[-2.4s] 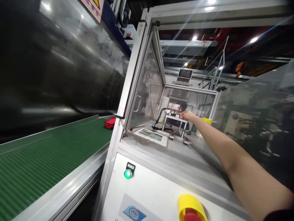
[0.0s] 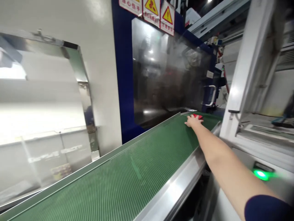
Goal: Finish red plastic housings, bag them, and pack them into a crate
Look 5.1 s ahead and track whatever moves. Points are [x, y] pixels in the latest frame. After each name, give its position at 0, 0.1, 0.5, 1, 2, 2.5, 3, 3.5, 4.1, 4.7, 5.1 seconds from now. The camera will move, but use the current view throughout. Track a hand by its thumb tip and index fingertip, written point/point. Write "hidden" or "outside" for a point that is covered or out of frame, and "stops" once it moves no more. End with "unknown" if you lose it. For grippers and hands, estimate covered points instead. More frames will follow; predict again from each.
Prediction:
red plastic housing with black trim: [197, 117] [189, 121] [150, 140] hidden hidden hidden hidden hidden hidden hidden hidden

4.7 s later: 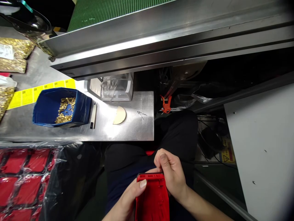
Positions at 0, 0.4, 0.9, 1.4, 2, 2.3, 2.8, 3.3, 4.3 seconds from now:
red plastic housing with black trim: [152, 198] [151, 198] [152, 197] [131, 195] [141, 212] [144, 209] [139, 213] [145, 213] [145, 212]
small metal nail clippers: [142, 114] [142, 114] [142, 114] [144, 115] [153, 130] [150, 181] [148, 190] [152, 183] [155, 181]
left hand: [145, 180]/[156, 173] [145, 177]/[158, 169] [145, 175]/[157, 171] [111, 195]/[134, 156] [125, 216]/[148, 175] [135, 214]/[149, 174] outside/[160, 201] outside/[161, 189] outside/[163, 194]
right hand: [159, 154]/[158, 171] [161, 152]/[159, 169] [159, 153]/[152, 165] [146, 120]/[147, 117] [150, 134]/[150, 134] [150, 187]/[146, 186] [148, 196]/[144, 197] [153, 193]/[146, 189] [154, 188]/[149, 184]

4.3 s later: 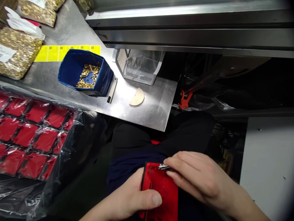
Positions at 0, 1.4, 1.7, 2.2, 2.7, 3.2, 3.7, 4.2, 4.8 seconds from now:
red plastic housing with black trim: [160, 191] [153, 180] [152, 180] [155, 179] [131, 172] [111, 165] [114, 183] [130, 178] [144, 186]
small metal nail clippers: [164, 167] [156, 172] [154, 172] [168, 149] [159, 104] [156, 98] [158, 98] stops
beige half-round sponge pad: [137, 98] [137, 98] [137, 98] [137, 98] [137, 98] [137, 98] [135, 103] [167, 138] [188, 173]
left hand: [164, 201]/[176, 180] [165, 206]/[164, 153] [165, 207]/[164, 154] [153, 187]/[159, 152] [121, 161]/[140, 145] [93, 147]/[132, 139] [98, 155]/[135, 152] [114, 179]/[138, 147] outside/[151, 156]
right hand: [172, 172]/[164, 168] [160, 180]/[153, 177] [159, 178]/[153, 182] [169, 154]/[166, 153] [159, 109]/[162, 107] [155, 101]/[160, 98] [137, 106]/[129, 102] [158, 134]/[158, 130] [177, 179]/[168, 181]

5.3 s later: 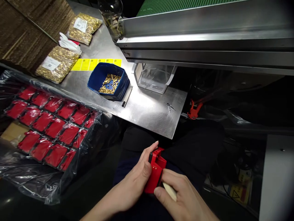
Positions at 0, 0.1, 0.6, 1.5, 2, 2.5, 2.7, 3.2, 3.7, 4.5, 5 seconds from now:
red plastic housing with black trim: [155, 171] [156, 171] [156, 164] [155, 170] [155, 171] [155, 171] [155, 172] [157, 173] [155, 173] [154, 162] [155, 156]
beige half-round sponge pad: [170, 191] [172, 183] [171, 174] [170, 175] [170, 174] [170, 174] [169, 175] [175, 165] [167, 167] [168, 174] [173, 164]
left hand: [148, 161]/[155, 145] [147, 160]/[155, 145] [154, 161]/[156, 148] [154, 165]/[160, 155] [152, 162]/[160, 154] [154, 177]/[157, 153] [154, 165]/[160, 155] [166, 193]/[160, 149] [164, 193]/[161, 149] [152, 146]/[158, 152] [150, 144]/[155, 138]
right hand: [154, 191]/[154, 195] [157, 181]/[154, 189] [159, 176]/[151, 175] [157, 173]/[154, 179] [157, 172]/[151, 176] [156, 173]/[152, 177] [156, 172]/[154, 180] [161, 166]/[157, 161] [151, 166]/[150, 170] [153, 182]/[150, 172] [163, 160]/[160, 169]

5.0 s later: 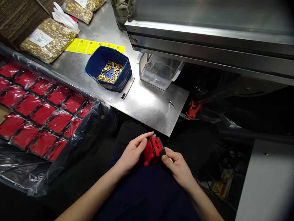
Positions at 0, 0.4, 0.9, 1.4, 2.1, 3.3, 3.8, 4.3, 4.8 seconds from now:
red plastic housing with black trim: [153, 151] [154, 153] [154, 153] [153, 153] [150, 147] [156, 146] [156, 147] [152, 143] [153, 145]
beige half-round sponge pad: [171, 160] [169, 159] [170, 163] [165, 159] [159, 153] hidden hidden [161, 159] [164, 147]
left hand: [150, 139]/[154, 133] [156, 145]/[156, 146] [153, 150]/[154, 137] [154, 147]/[156, 140] [146, 132]/[152, 133] [157, 169]/[152, 128] [157, 170]/[153, 128] [151, 139]/[152, 134] [150, 136]/[156, 138]
right hand: [161, 156]/[158, 164] [160, 155]/[157, 164] [160, 159]/[157, 168] [160, 152]/[157, 160] [151, 150]/[151, 160] [159, 146]/[159, 161] [158, 150]/[157, 162] [151, 164]/[152, 154] [156, 156]/[155, 158]

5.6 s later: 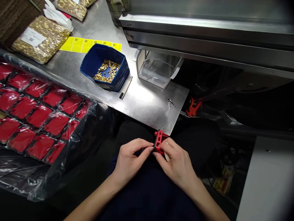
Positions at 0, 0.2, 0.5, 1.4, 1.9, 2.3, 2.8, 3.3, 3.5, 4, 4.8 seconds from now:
red plastic housing with black trim: [160, 142] [158, 141] [159, 142] [156, 142] [150, 165] [143, 155] [151, 186] [144, 170] [146, 170] [143, 177] [144, 179]
beige half-round sponge pad: [167, 157] [166, 156] [166, 156] [163, 155] [179, 155] [175, 165] [163, 157] [182, 171] [187, 161] [154, 187] [155, 185]
left hand: [152, 149]/[155, 147] [150, 150]/[153, 148] [149, 148]/[151, 149] [147, 141]/[147, 136] [144, 143]/[156, 145] [134, 146]/[142, 131] [140, 155]/[157, 147] [138, 148]/[148, 142] [141, 149]/[153, 146] [142, 148]/[153, 154] [144, 150]/[154, 154]
right hand: [157, 153]/[158, 153] [156, 151]/[156, 153] [155, 151]/[156, 154] [154, 155]/[155, 157] [169, 158]/[169, 147] [169, 164]/[161, 154] [160, 176]/[152, 165] [178, 172]/[168, 162] [179, 163]/[176, 158] [158, 191]/[161, 193] [160, 190]/[162, 192]

